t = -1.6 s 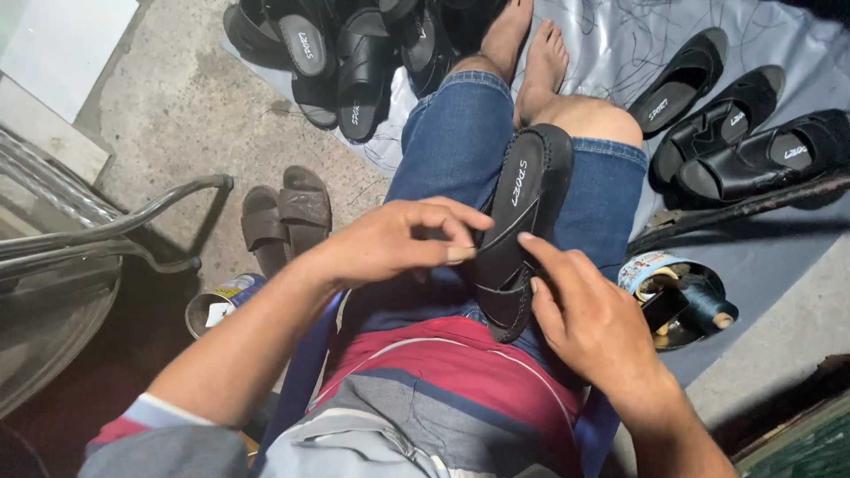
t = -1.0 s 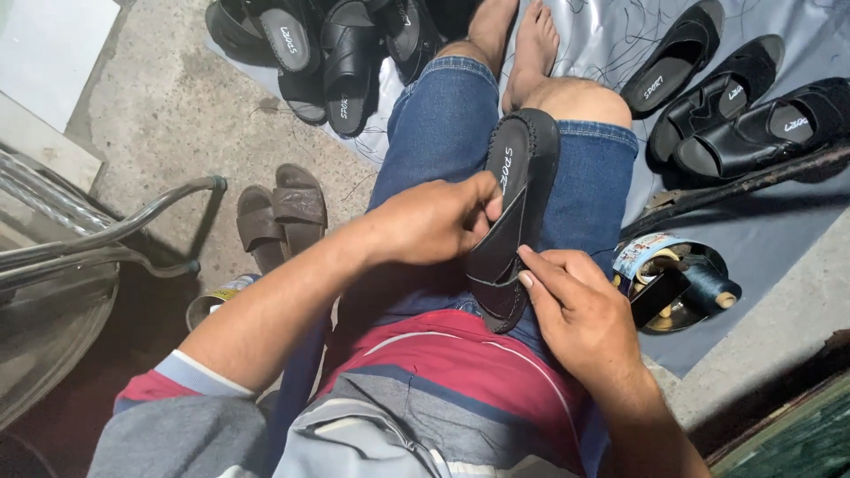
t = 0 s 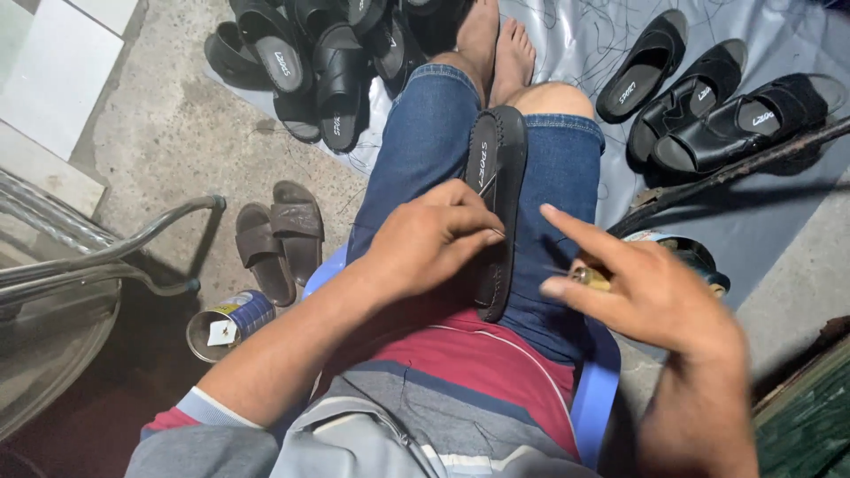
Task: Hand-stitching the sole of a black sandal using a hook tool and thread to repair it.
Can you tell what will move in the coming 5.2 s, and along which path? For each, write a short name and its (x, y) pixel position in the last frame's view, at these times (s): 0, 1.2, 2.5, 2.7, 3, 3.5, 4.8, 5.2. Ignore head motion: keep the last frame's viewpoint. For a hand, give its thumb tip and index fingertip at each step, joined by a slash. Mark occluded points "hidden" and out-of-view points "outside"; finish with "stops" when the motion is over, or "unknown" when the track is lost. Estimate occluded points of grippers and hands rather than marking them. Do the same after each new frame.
hook awl with brass-collared handle: (587, 276) hidden (543, 239) (543, 243) (557, 271) (520, 241) hidden hidden
black stitching thread: (529, 246) (541, 244) (497, 232) (498, 234) hidden hidden hidden hidden
left hand: (497, 241)/(505, 235) (425, 238)/(453, 197) (453, 206)/(470, 196) (452, 200)/(469, 189) (289, 152)/(295, 182) (468, 244)/(466, 201) (462, 232)/(452, 234) (463, 232)/(453, 236)
right hand: (554, 279)/(536, 214) (616, 243)/(598, 205) (504, 233)/(501, 224) (505, 233)/(503, 223) (526, 277)/(519, 268) (547, 263)/(517, 238) (537, 241)/(500, 224) (533, 243)/(500, 222)

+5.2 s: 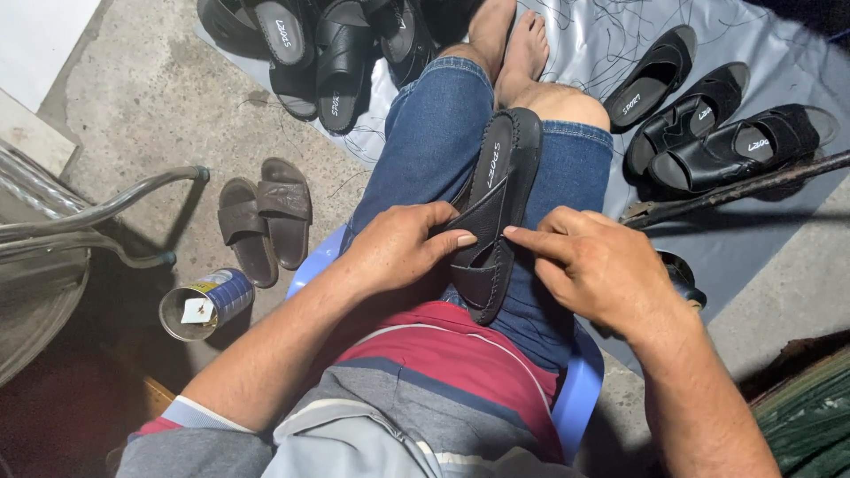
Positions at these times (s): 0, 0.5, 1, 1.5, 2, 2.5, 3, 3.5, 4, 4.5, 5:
black cross-strap sandal: (497, 214) (507, 212) (503, 207) (510, 209) (507, 206) (504, 206) (501, 205) (512, 210) (522, 213) (507, 208) (493, 211)
left hand: (472, 238)/(458, 240) (513, 279)/(504, 272) (504, 276)/(501, 267) (496, 274)/(499, 269) (491, 274)/(498, 272) (491, 274)/(495, 272) (488, 275)/(495, 271) (499, 279)/(504, 271) (502, 281)/(507, 269) (484, 285)/(505, 260) (453, 251)/(466, 242)
right hand: (541, 256)/(509, 231) (546, 275)/(525, 247) (538, 263)/(517, 248) (540, 290)/(528, 254) (535, 266)/(514, 248) (528, 256)/(513, 249) (524, 254)/(511, 249) (533, 258)/(524, 254) (541, 265)/(534, 258) (532, 260)/(513, 244) (549, 256)/(526, 238)

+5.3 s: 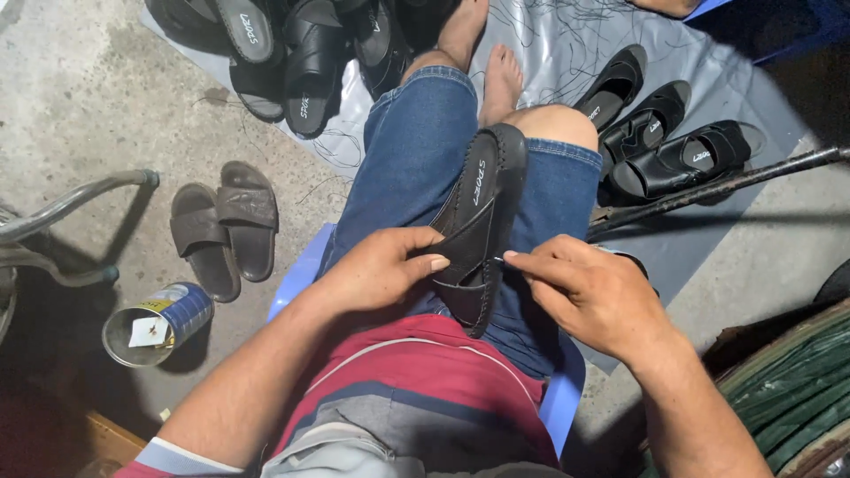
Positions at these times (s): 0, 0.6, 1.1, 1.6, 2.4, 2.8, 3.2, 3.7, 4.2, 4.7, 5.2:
left hand: (440, 258)/(451, 259) (444, 258)/(453, 259) (449, 261)/(459, 259) (479, 290)/(496, 279) (457, 306)/(494, 288) (460, 308)/(498, 283) (464, 309)/(495, 283) (464, 308)/(497, 281) (463, 309)/(496, 282) (437, 283)/(472, 257) (402, 271)/(412, 256)
right hand: (533, 275)/(509, 260) (530, 275)/(501, 257) (531, 277)/(504, 256) (535, 289)/(512, 263) (534, 281)/(515, 264) (526, 275)/(513, 265) (521, 270)/(510, 264) (518, 272)/(507, 264) (519, 267)/(505, 266) (511, 273)/(509, 258) (517, 279)/(510, 256)

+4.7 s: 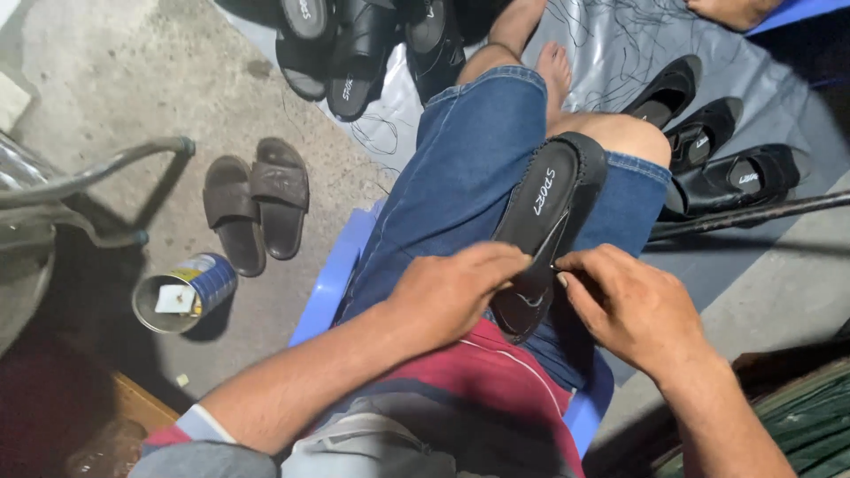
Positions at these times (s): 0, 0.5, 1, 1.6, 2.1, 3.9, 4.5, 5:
black cross-strap sandal: (546, 234) (539, 237) (555, 239) (543, 236) (551, 234) (560, 250) (550, 249) (550, 249)
hook awl with brass-collared handle: (555, 270) hidden hidden hidden (658, 281) (833, 357) (615, 294) (615, 287)
black stitching thread: hidden hidden (538, 247) (579, 253) (606, 257) hidden (582, 275) (576, 266)
left hand: (488, 287)/(527, 264) (458, 273)/(467, 257) (527, 249)/(533, 244) (529, 265)/(534, 247) (512, 244)/(585, 208) (526, 327)/(531, 317) (443, 258)/(449, 256) (493, 231)/(511, 197)
right hand: (564, 285)/(563, 268) (571, 291)/(566, 267) (577, 290)/(565, 270) (573, 290)/(562, 269) (660, 296)/(625, 253) (737, 305)/(737, 305) (582, 283)/(581, 275) (588, 265)/(586, 259)

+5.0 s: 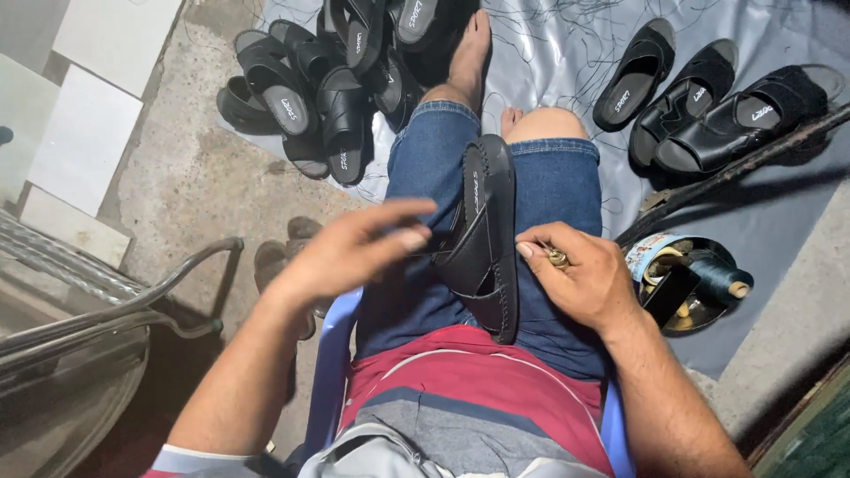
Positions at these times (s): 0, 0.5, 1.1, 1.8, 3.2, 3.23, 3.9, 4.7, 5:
hook awl with brass-collared handle: (555, 256) (555, 271) (528, 303) (500, 259) hidden hidden hidden hidden hidden
black stitching thread: (513, 247) (500, 257) hidden hidden hidden hidden (430, 257) (511, 252) (542, 250)
left hand: (411, 235)/(428, 203) (439, 226)/(448, 214) (296, 203)/(288, 187) (471, 277)/(456, 254) (480, 276)/(488, 223) (480, 277)/(488, 224) (415, 260)/(427, 259) (458, 249)/(470, 217) (502, 278)/(508, 226)
right hand: (524, 243)/(520, 238) (518, 250)/(510, 245) (494, 295)/(480, 282) (542, 280)/(503, 254) (505, 273)/(506, 262) (503, 271)/(507, 260) (511, 270)/(498, 259) (546, 286)/(520, 256) (602, 280)/(561, 236)

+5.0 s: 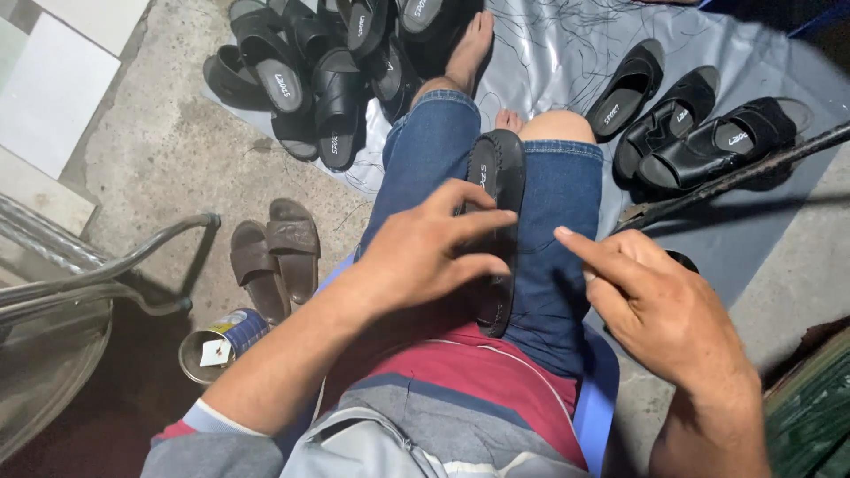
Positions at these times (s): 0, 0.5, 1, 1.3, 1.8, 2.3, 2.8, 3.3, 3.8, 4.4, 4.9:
hook awl with brass-collared handle: hidden (562, 254) (559, 259) (597, 248) (533, 287) (575, 300) (561, 270) (525, 278) (533, 272) (544, 263) (545, 257)
black stitching thread: (542, 247) (513, 242) (505, 251) (525, 247) (491, 264) (518, 243) (508, 255) (489, 277) (497, 267) (505, 254) (501, 250)
left hand: (502, 271)/(512, 221) (501, 253)/(505, 244) (494, 257)/(499, 250) (490, 252)/(497, 246) (478, 257)/(481, 250) (498, 261)/(503, 240) (496, 254)/(501, 247) (473, 293)/(482, 289) (449, 289)/(462, 280) (414, 214)/(423, 232) (452, 249)/(467, 226)
right hand: (597, 280)/(562, 235) (522, 253)/(515, 242) (514, 252)/(511, 239) (549, 245)/(543, 232) (501, 287)/(494, 269) (552, 244)/(531, 235) (524, 257)/(516, 250) (495, 282)/(497, 279) (675, 302)/(707, 269) (516, 258)/(507, 246) (511, 248)/(504, 242)

